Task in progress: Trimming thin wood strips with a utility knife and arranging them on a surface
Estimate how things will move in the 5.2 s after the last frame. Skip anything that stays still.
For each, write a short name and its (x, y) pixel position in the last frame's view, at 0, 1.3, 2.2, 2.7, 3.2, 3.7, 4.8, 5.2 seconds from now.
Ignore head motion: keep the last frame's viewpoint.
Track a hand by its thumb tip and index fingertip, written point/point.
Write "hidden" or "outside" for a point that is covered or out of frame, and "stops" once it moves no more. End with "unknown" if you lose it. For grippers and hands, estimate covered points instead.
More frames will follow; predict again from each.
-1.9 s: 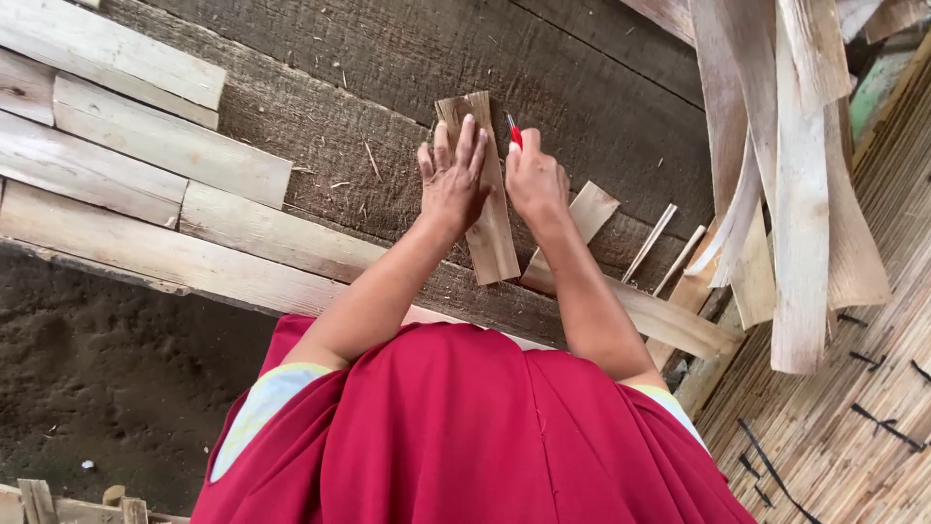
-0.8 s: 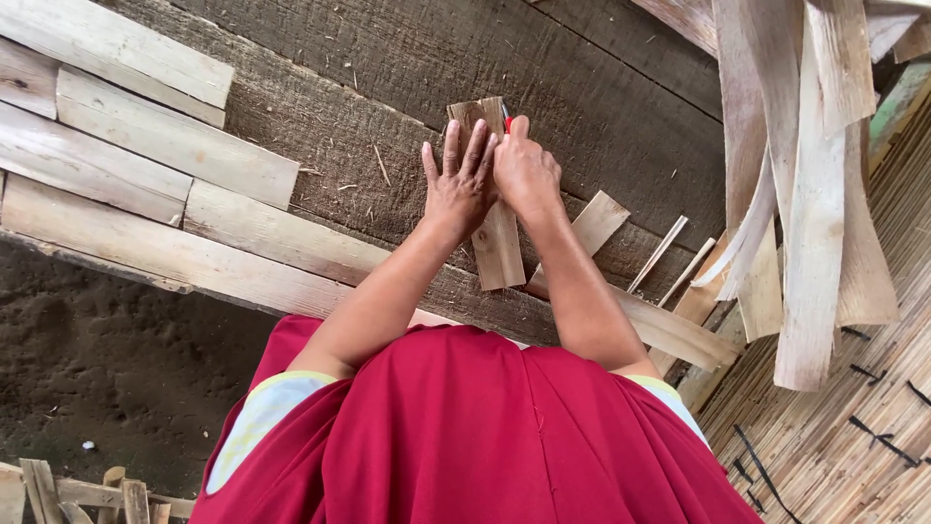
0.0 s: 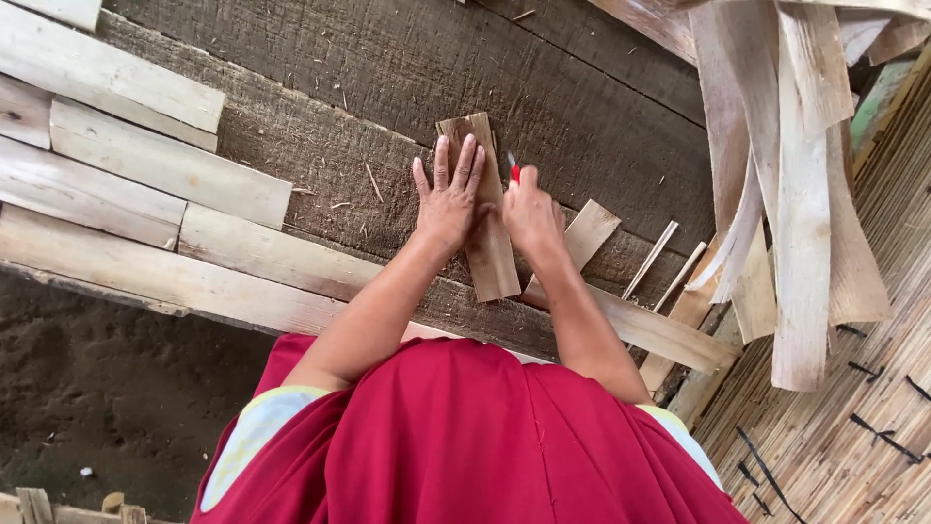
red utility knife: (515, 172) (509, 179) (523, 201) (594, 232) (584, 270) (552, 264) (546, 223) (534, 256)
wood strip with knots: (482, 208) (483, 210) (480, 205) (472, 178) (468, 186) (459, 186) (449, 192) (446, 190)
left hand: (488, 209)/(481, 151) (489, 211)/(483, 153) (489, 219)/(478, 201) (454, 192)/(450, 184) (449, 197)/(430, 180) (490, 227)/(486, 223) (513, 226)/(522, 190) (510, 224)/(520, 186)
right hand: (511, 189)/(517, 185) (510, 196)/(517, 194) (503, 227)/(508, 221) (564, 238)/(574, 229) (553, 261)/(564, 258) (552, 253)/(548, 254) (540, 233)/(546, 231) (531, 266)/(535, 266)

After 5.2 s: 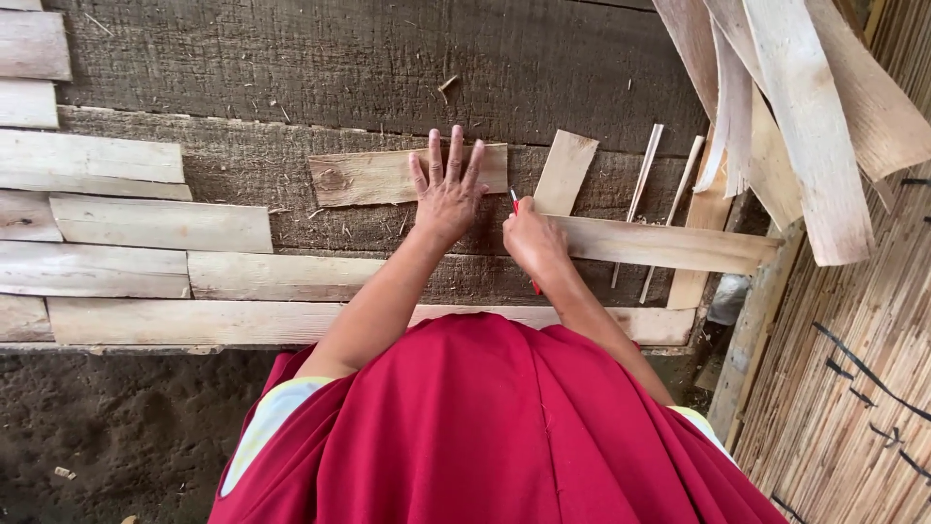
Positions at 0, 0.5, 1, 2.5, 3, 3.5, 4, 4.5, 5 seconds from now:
red utility knife: (516, 207) (542, 196) (533, 199) (296, 88) (267, 74) (264, 71) (276, 58) (271, 53) (288, 85)
wood strip with knots: (409, 175) (426, 181) (413, 163) (165, 73) (144, 58) (155, 57) (169, 59) (164, 57) (190, 77)
left hand: (483, 184)/(478, 143) (490, 211)/(490, 158) (446, 226)/(442, 188) (212, 117)/(159, 92) (214, 107)/(152, 87) (205, 97)/(141, 80) (142, 96)/(74, 89) (140, 92)/(78, 88) (153, 104)/(73, 60)
right hand: (514, 217)/(523, 216) (517, 191)/(528, 179) (505, 189)/(525, 178) (268, 85)/(286, 69) (242, 87)/(253, 64) (256, 101)/(252, 44) (261, 99)/(267, 22) (256, 98)/(262, 25) (270, 135)/(291, 78)

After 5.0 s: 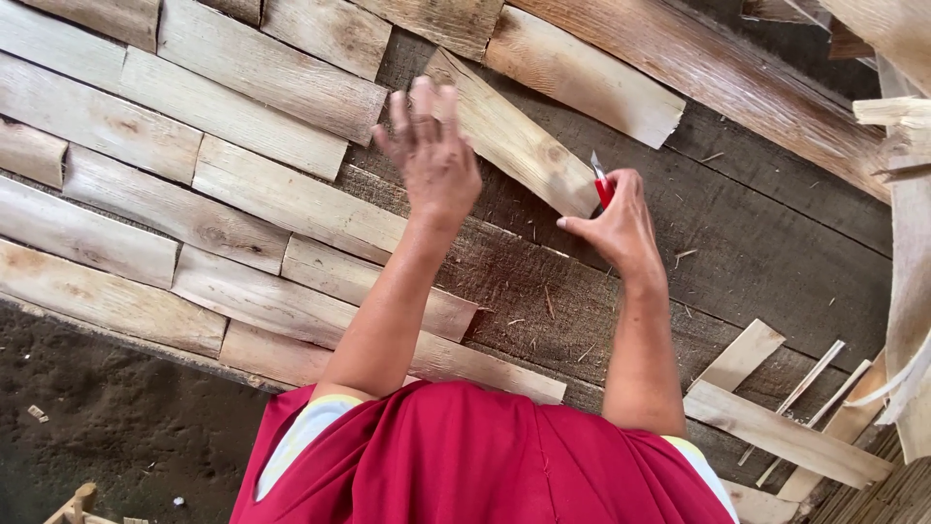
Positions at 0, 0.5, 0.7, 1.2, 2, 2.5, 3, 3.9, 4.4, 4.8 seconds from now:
red utility knife: (604, 192) (697, 306) (736, 328) (655, 302) (615, 281) (618, 293) (610, 275) (620, 313) (612, 321) (563, 287)
wood strip with knots: (511, 137) (581, 231) (609, 233) (570, 234) (560, 219) (554, 220) (555, 215) (555, 219) (555, 215) (551, 205)
left hand: (463, 143)/(437, 84) (596, 219)/(596, 218) (589, 229)/(590, 223) (571, 258)/(562, 219) (577, 283)/(591, 229) (584, 292)/(583, 226) (579, 284)/(585, 226) (589, 292)/(581, 224) (558, 245)/(568, 207) (548, 249)/(568, 203)
right hand: (558, 223)/(604, 185) (658, 306)/(721, 270) (710, 319)/(730, 301) (652, 302)/(653, 303) (621, 292)/(620, 295) (623, 305)/(623, 304) (619, 289)/(616, 284) (627, 325)/(626, 327) (620, 328)/(620, 333) (575, 293)/(573, 287)

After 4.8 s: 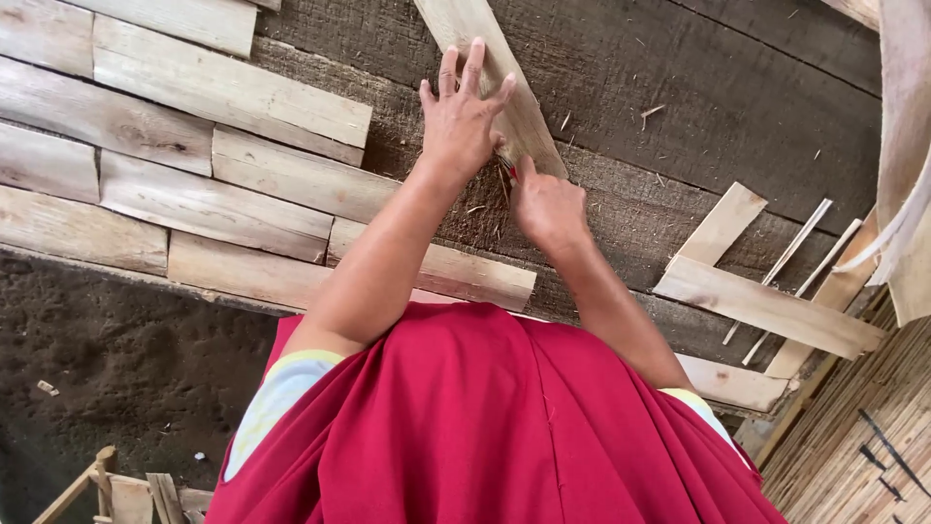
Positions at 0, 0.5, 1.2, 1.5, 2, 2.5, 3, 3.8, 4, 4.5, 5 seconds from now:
red utility knife: (514, 173) (523, 191) (538, 211) (569, 230) (529, 197) (532, 204) (546, 224) (535, 209) (542, 220) (542, 207) (535, 208)
right hand: (526, 177)/(525, 172) (540, 202)/(537, 202) (549, 220)/(552, 225) (573, 233)/(575, 242) (542, 207)/(541, 204) (543, 212)/(545, 211) (558, 232)/(561, 236) (546, 219)/(547, 217) (558, 231)/(554, 230) (549, 211)/(551, 216) (546, 215)/(546, 216)

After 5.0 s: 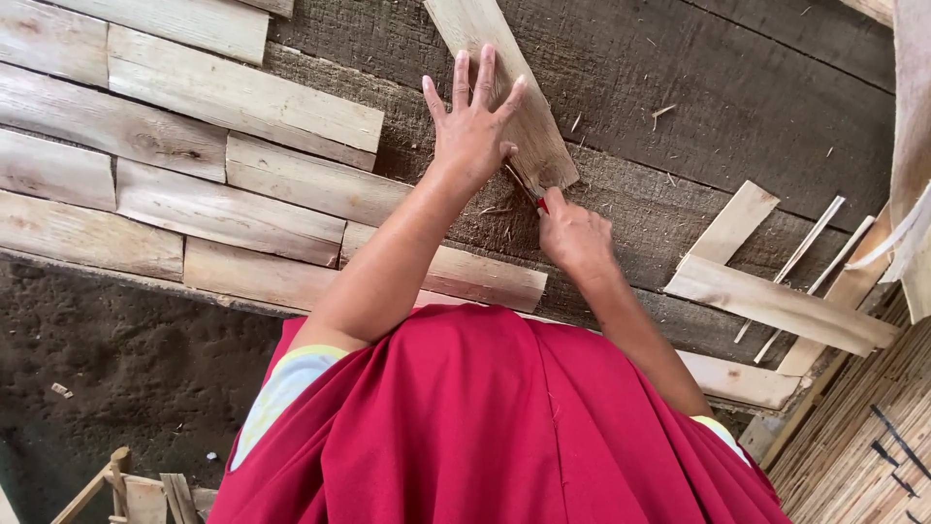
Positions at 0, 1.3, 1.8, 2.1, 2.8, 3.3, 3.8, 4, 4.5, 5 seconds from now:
red utility knife: (541, 204) (598, 149) (669, 132) (628, 78) (611, 67) (610, 61) stops
wood strip with knots: (500, 84) (530, 48) (482, 57) outside outside outside outside outside outside outside
left hand: (512, 142)/(524, 77) (512, 114)/(500, 59) (507, 32)/outside (492, 39)/outside (491, 35)/outside (496, 37)/outside (495, 33)/outside (492, 30)/outside stops
right hand: (552, 210)/(552, 212) (557, 149)/(573, 142) (666, 89)/(678, 79) (616, 38)/(629, 31) (599, 25)/(612, 21) (587, 28)/(608, 18) (578, 35)/(599, 13) (579, 43)/(601, 21) (575, 48)/(596, 26) (576, 49)/(596, 24)

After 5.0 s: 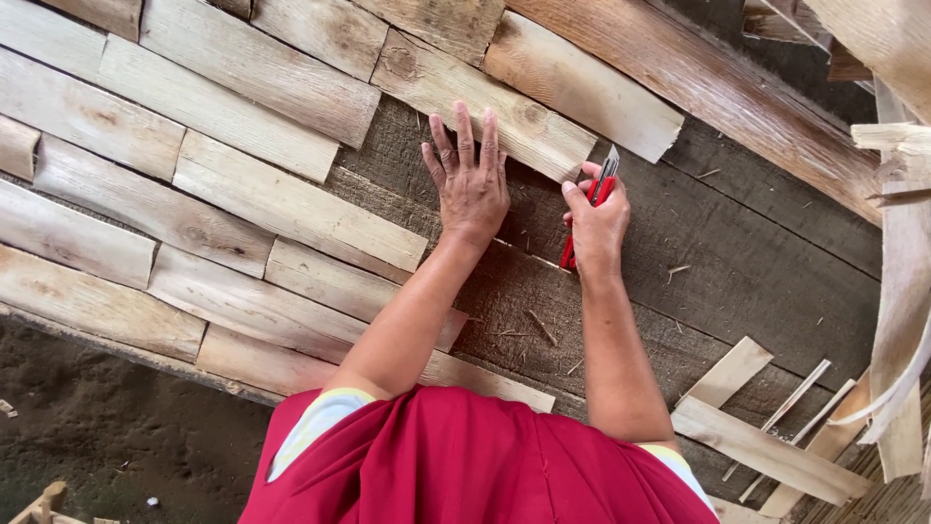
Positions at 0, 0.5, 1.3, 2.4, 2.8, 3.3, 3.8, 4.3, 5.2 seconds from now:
red utility knife: (596, 196) (597, 194) (598, 191) (621, 259) (615, 328) (671, 340) (658, 306) (628, 304) (609, 301)
wood strip with knots: (483, 106) (488, 109) (478, 90) (519, 169) (519, 169) (519, 169) hidden hidden hidden
long pale wood strip: (768, 456) (768, 456) (768, 456) (768, 456) (768, 456) (788, 458) (749, 445) (664, 370) (669, 344)
left hand: (501, 154)/(490, 113) (501, 156)/(489, 115) (503, 152)/(489, 112) (533, 228)/(548, 186) (554, 345)/(595, 314) (563, 348)/(589, 325) (562, 292)/(575, 260) (492, 238)/(492, 202) (568, 293)/(586, 256)
right hand: (570, 188)/(587, 170) (569, 186)/(587, 169) (570, 184)/(588, 167) (595, 254)/(606, 260) (609, 343)/(615, 335) (667, 351)/(678, 333) (649, 306)/(663, 292) (615, 305)/(628, 298) (593, 299)/(607, 303)

